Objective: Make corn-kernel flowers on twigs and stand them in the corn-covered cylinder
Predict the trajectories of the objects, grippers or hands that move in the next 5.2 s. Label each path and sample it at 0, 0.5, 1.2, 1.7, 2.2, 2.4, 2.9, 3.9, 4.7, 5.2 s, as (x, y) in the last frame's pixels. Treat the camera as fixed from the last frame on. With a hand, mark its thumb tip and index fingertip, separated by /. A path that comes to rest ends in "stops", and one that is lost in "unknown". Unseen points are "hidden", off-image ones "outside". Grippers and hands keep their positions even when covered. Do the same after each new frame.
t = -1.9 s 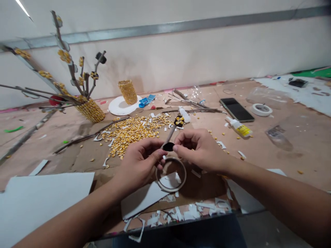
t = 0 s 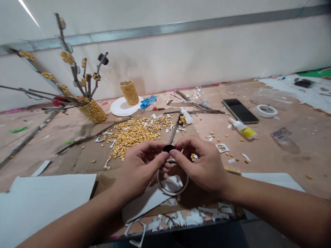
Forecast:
twig with corn-kernel flower: (170, 143) (170, 144) (171, 147) (170, 150) (154, 142) (156, 141) (156, 140) (165, 149) (169, 163) (169, 163)
small black disc: (169, 149) (169, 150) (168, 151) (167, 154) (153, 143) (155, 140) (156, 138) (165, 147) (170, 162) (170, 162)
thin white tape roll: (173, 178) (173, 178) (173, 178) (173, 178) (171, 177) (171, 176) (174, 158) (188, 149) (180, 146) (180, 150)
left hand: (171, 154)/(170, 150) (173, 157)/(171, 147) (170, 155)/(170, 156) (174, 157)/(170, 162) (158, 141)/(155, 145) (162, 142)/(160, 143) (154, 149)/(155, 151) (164, 152)/(161, 146) (167, 160)/(169, 158) (165, 159)/(165, 166)
right hand: (172, 152)/(175, 152) (172, 151)/(174, 157) (169, 153)/(175, 160) (166, 156)/(169, 157) (178, 194)/(177, 189) (175, 196)/(176, 194) (180, 168)/(180, 167) (185, 156)/(187, 158) (180, 158)/(181, 161) (175, 157)/(173, 152)

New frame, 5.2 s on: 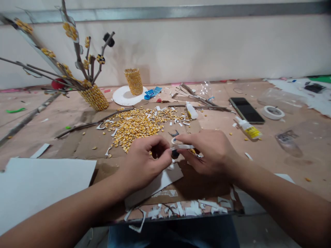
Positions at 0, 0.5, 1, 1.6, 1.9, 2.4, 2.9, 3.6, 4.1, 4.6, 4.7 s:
small black disc: (175, 154) (175, 154) (175, 154) (175, 154) (175, 154) (175, 154) (175, 154) (175, 154) (177, 150) stops
thin white tape roll: (186, 143) (186, 139) (184, 136) (182, 136) (183, 137) (208, 109) (208, 124) stops
small strip of white tape: hidden hidden hidden hidden hidden (160, 127) (173, 141) (176, 147) (178, 151) stops
left hand: (169, 150)/(169, 157) (172, 151)/(174, 151) (170, 153)/(173, 149) (171, 151)/(167, 154) (171, 151)/(170, 159) (158, 128)/(157, 137) (168, 145)/(174, 151) (173, 155)/(172, 145) (169, 155)/(168, 157) (173, 155)/(174, 157) (173, 155)/(173, 157)
right hand: (180, 149)/(178, 144) (183, 149)/(179, 151) (182, 150)/(176, 152) (181, 152)/(174, 154) (182, 152)/(173, 154) (203, 123)/(199, 123) (180, 143)/(175, 143) (189, 145)/(188, 147) (183, 148)/(184, 150) stops

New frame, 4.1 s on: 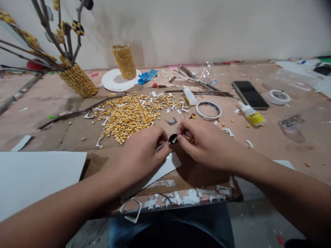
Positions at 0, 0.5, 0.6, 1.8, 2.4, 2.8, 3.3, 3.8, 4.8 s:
twig with corn-kernel flower: (171, 142) (172, 139) (172, 140) (171, 135) (163, 128) (166, 133) (165, 133) (162, 135) (168, 140)
small black disc: (173, 138) (175, 136) (175, 137) (173, 132) (164, 123) (167, 130) (165, 137) (162, 133) (165, 140)
yellow utility knife: hidden hidden hidden hidden (228, 159) (215, 148) (209, 160) (205, 157) (201, 158)
small strip of white tape: (175, 140) (175, 137) (175, 138) (173, 133) (165, 123) (167, 131) (165, 131) (163, 132) hidden
left hand: (165, 145)/(164, 147) (169, 144)/(170, 146) (168, 145)/(169, 146) (169, 143)/(167, 145) (169, 135)/(162, 127) (168, 139)/(167, 133) (172, 132)/(172, 150) (169, 137)/(167, 147) (177, 142)/(175, 156)
right hand: (180, 136)/(181, 139) (181, 136)/(182, 138) (181, 136)/(182, 138) (185, 127)/(186, 131) (196, 144)/(201, 143) (192, 137)/(199, 141) (185, 153)/(193, 150) (178, 145)/(183, 150) (180, 140)/(176, 148)

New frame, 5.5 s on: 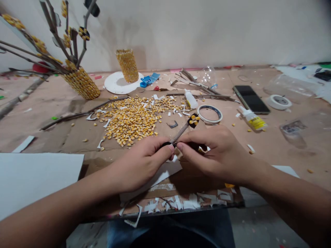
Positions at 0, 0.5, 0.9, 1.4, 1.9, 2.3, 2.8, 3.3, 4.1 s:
left hand: (178, 146)/(180, 161) (178, 147)/(176, 162) (180, 147)/(177, 161) (180, 150)/(180, 160) (176, 151)/(176, 161) (176, 150)/(178, 159) (177, 149)/(178, 160) (176, 149)/(178, 160) (176, 147)/(173, 159)
right hand: (180, 146)/(177, 153) (181, 148)/(176, 153) (181, 149)/(178, 154) (180, 150)/(184, 158) (180, 150)/(186, 158) (182, 147)/(181, 150) (181, 148)/(183, 153) (182, 148)/(181, 151) (180, 150)/(187, 158)

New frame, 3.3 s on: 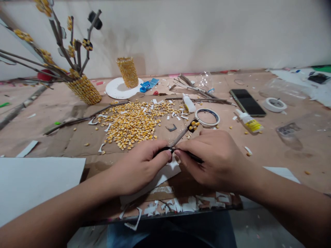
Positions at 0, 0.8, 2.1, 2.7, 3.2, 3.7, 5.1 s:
twig with corn-kernel flower: (167, 149) (168, 146) (167, 147) (165, 146) (161, 140) (162, 140) (157, 131)
small black disc: (165, 149) (166, 148) (167, 149) (166, 145) (162, 138) (163, 138) (158, 129)
yellow utility knife: (200, 161) (199, 163) (199, 162) (201, 164) (202, 164) (193, 169) (202, 165)
small strip of white tape: hidden hidden hidden (166, 144) (162, 138) (163, 138) (158, 129)
left hand: (175, 152)/(177, 162) (174, 150)/(172, 162) (176, 150)/(174, 162) (174, 149)/(170, 140) (168, 152)/(165, 135) (164, 148)/(165, 136) (159, 137)/(157, 130)
right hand: (180, 151)/(180, 154) (178, 153)/(185, 160) (178, 153)/(184, 158) (179, 154)/(188, 162) (181, 158)/(185, 165) (174, 164)/(171, 160) (192, 134)/(187, 134)

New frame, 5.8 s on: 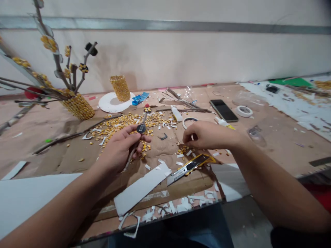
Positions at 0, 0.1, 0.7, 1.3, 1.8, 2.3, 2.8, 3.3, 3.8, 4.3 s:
twig with corn-kernel flower: (140, 134) (141, 134) (146, 139) (162, 160) (163, 163) (163, 163) (163, 163) (163, 163) hidden hidden
small black disc: (141, 129) (143, 130) (148, 134) (165, 158) (166, 161) (166, 161) (166, 161) (166, 161) (166, 161) hidden
yellow utility knife: (191, 167) (191, 167) (191, 167) (191, 167) (191, 167) (191, 167) (187, 167) (193, 156) (177, 155) (176, 156)
single corn kernel: hidden hidden hidden hidden hidden (164, 150) (158, 146) (156, 143) (161, 150) (162, 151)
left hand: (146, 136)/(143, 132) (147, 136)/(144, 132) (155, 140)/(151, 137) (160, 161)/(160, 162) (164, 151)/(166, 149) (167, 154)/(168, 152) (161, 147)/(156, 149) (162, 144)/(154, 154) (166, 150)/(162, 156) (165, 150)/(163, 157)
right hand: (192, 144)/(187, 147) (192, 145)/(186, 148) (192, 147)/(186, 147) (194, 145)/(194, 147) (169, 148)/(172, 149) (163, 153)/(167, 150) (184, 173)/(180, 172) (186, 161)/(195, 159) (167, 160)/(172, 156) (166, 161)/(174, 159)

